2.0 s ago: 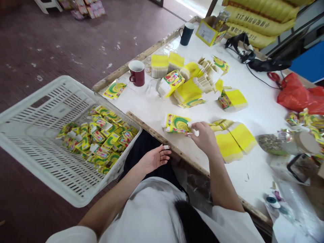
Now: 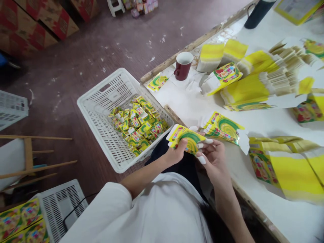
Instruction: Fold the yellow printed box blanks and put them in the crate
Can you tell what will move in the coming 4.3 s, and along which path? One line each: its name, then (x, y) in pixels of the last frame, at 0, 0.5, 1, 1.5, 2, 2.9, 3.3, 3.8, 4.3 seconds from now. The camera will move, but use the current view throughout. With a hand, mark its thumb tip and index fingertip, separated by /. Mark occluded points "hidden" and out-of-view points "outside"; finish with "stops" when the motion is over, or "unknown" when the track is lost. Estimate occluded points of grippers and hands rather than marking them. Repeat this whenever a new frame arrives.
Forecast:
yellow printed box: (187, 140) (189, 142) (187, 143) (195, 153) (199, 151) (192, 150) (189, 150) (192, 149) hidden
left hand: (192, 138)/(197, 140) (197, 142)/(202, 143) (192, 143)/(187, 132) (175, 137)/(186, 127) (198, 172)/(196, 141) (193, 162)/(191, 144) (191, 161)/(192, 143) (194, 160)/(195, 142) (157, 131)/(147, 121)
right hand: (199, 150)/(206, 142) (193, 158)/(206, 134) unknown

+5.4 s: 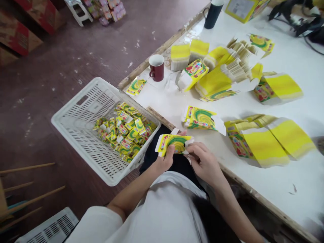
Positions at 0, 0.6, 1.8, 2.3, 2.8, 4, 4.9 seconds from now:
yellow printed box: (174, 144) (163, 140) (182, 153) (177, 147) (176, 144) hidden hidden
yellow printed box: hidden hidden hidden hidden hidden (199, 116) (170, 145)
left hand: (176, 143)/(187, 137) (165, 134)/(166, 137) (180, 162)/(182, 146) (175, 155)/(175, 140) (176, 153)/(174, 137) (174, 149)/(174, 140) (167, 144)/(176, 135)
right hand: (188, 154)/(187, 156) (169, 158)/(173, 153) (183, 148)/(177, 135) (184, 150)/(177, 137) (180, 150)/(185, 133) (207, 125)/(215, 121) (177, 151)/(187, 146)

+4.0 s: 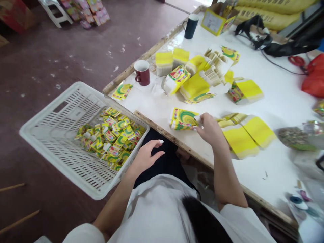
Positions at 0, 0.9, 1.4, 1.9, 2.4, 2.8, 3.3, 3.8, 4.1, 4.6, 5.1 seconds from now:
yellow printed box: (185, 117) (159, 147) (155, 147) (152, 144) (164, 153) (169, 149) (168, 150) (165, 147) (166, 144) (147, 142) (127, 139)
yellow printed box: hidden hidden hidden hidden hidden hidden hidden hidden hidden (186, 117) (162, 143)
left hand: (163, 151)/(163, 143) (155, 147)/(164, 137) (153, 146)/(163, 136) (142, 140)/(154, 136) (147, 147)/(154, 130) (172, 162)/(166, 139) (168, 161)/(166, 140) (163, 156)/(163, 140) (164, 153)/(162, 137) (148, 147)/(144, 137) (157, 142)/(169, 134)
right hand: (193, 125)/(199, 121) (166, 153)/(175, 147) (164, 155)/(169, 148) (157, 158)/(161, 148) (176, 151)/(168, 153) (177, 147)/(171, 135) (170, 153)/(163, 139) (175, 151)/(168, 148) (169, 149)/(173, 134) (193, 123)/(197, 121) (176, 149)/(179, 147)

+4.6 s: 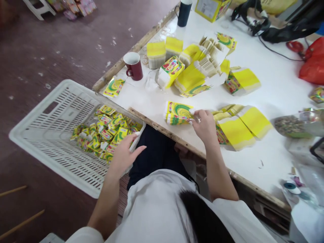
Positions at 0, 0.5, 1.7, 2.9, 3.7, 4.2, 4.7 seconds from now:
yellow printed box: (141, 139) (119, 138) (119, 138) (119, 138) (119, 138) (119, 138) hidden
yellow printed box: (181, 111) (156, 140) (154, 137) (165, 144) (160, 144) (146, 134) (120, 140)
left hand: (143, 145)/(138, 135) (151, 139)/(164, 130) (149, 136)/(155, 132) (168, 156)/(161, 135) (162, 152)/(157, 137) (149, 142)/(136, 128) (152, 142)/(148, 132)
right hand: (188, 117)/(192, 115) (171, 145)/(174, 143) (158, 149)/(162, 139) (168, 142)/(167, 128) (167, 147)/(160, 140) (170, 137)/(173, 124) (187, 118)/(191, 114)

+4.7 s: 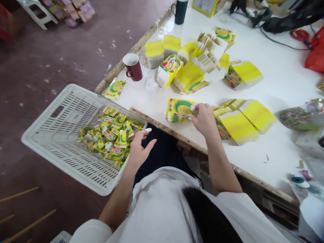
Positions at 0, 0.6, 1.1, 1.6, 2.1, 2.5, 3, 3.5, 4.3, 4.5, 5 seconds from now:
yellow printed box: (182, 108) (158, 141) (158, 140) (153, 139) (153, 138) (153, 141) (153, 136) (149, 139) (162, 147) (167, 140) (169, 144)
left hand: (154, 139)/(150, 130) (161, 138)/(168, 131) (158, 139)/(170, 133) (149, 136)/(166, 130) (149, 133)/(161, 125) (155, 134)/(161, 127) (148, 132)/(161, 128) (137, 132)/(151, 132) (158, 157)/(159, 132) (173, 154)/(166, 133) (171, 155)/(170, 138)
right hand: (188, 115)/(192, 111) (165, 145)/(172, 144) (166, 145)/(169, 142) (162, 147)/(166, 142) (164, 145)/(170, 139) (159, 146)/(167, 138) (162, 146)/(169, 132) (157, 154)/(156, 138) (173, 145)/(164, 149) (173, 143)/(186, 119) (166, 148)/(163, 131)

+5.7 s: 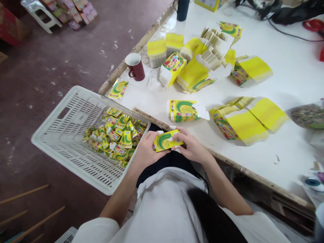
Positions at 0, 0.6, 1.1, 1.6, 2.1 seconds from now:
yellow printed box: (168, 140) (117, 125) stops
yellow printed box: hidden (183, 109) (172, 120) (155, 139) (157, 138)
left hand: (170, 150)/(163, 134) (128, 141)/(117, 133) (170, 157)/(170, 137) (159, 137)/(165, 133) (153, 141)/(153, 133)
right hand: (172, 147)/(169, 140) (193, 113)/(195, 110) (183, 127)/(187, 124) (164, 149)/(168, 143) (163, 146)/(164, 141)

